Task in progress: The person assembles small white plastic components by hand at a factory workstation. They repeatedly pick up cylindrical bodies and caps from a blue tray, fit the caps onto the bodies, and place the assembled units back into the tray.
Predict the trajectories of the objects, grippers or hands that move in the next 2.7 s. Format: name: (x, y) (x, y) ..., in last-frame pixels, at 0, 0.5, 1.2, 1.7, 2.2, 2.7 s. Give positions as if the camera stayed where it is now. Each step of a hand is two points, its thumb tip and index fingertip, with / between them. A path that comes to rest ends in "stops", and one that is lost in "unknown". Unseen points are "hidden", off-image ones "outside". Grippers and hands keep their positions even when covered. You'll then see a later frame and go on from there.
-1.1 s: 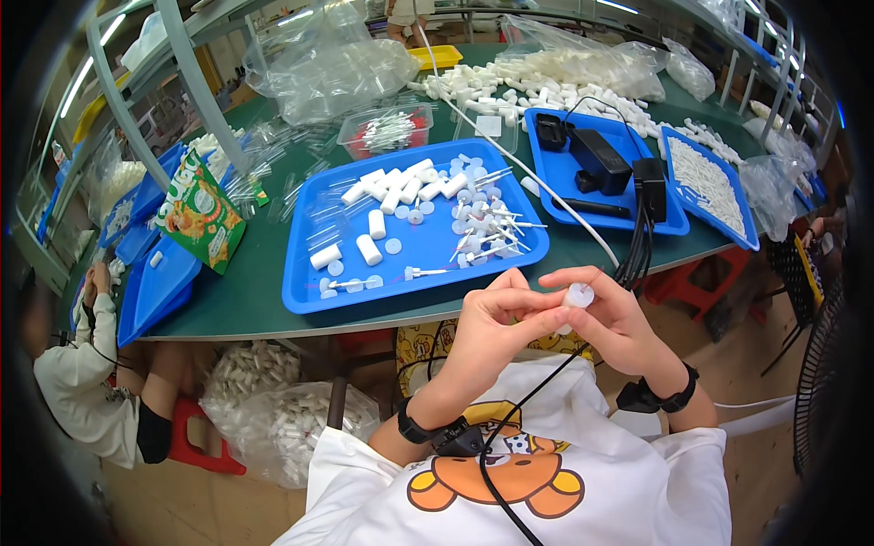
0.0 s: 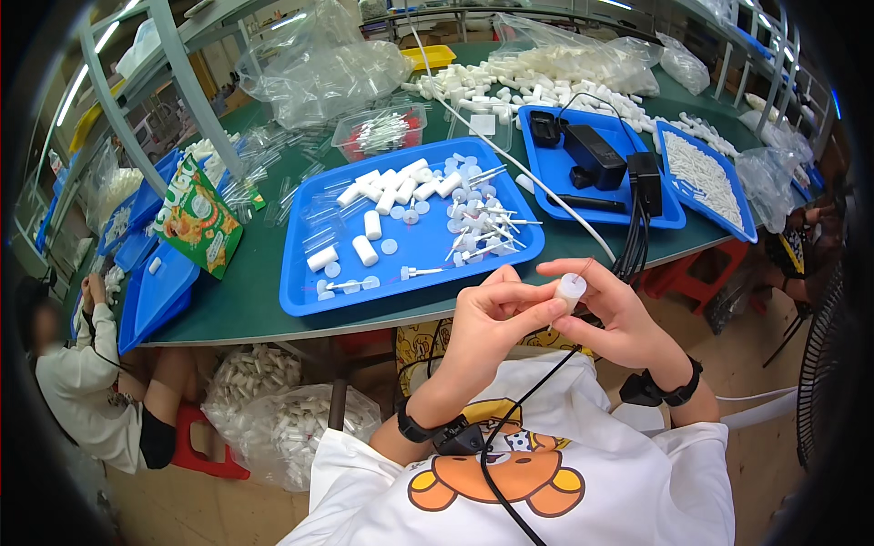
white plastic cylinder with translucent cap: (569, 292) (571, 296) (578, 292) (572, 297) (585, 295) (615, 314)
clear plastic tube: hidden hidden hidden hidden (309, 240) (531, 328)
left hand: (556, 310)/(557, 284) (553, 308)/(557, 299) (312, 246)/(317, 232) (320, 254)/(318, 236) (305, 244)/(295, 219) (494, 323)/(537, 299)
right hand: (560, 325)/(544, 275) (559, 325)/(546, 281) (571, 310)/(551, 271) (565, 321)/(546, 281) (582, 314)/(570, 286) (608, 335)/(611, 296)

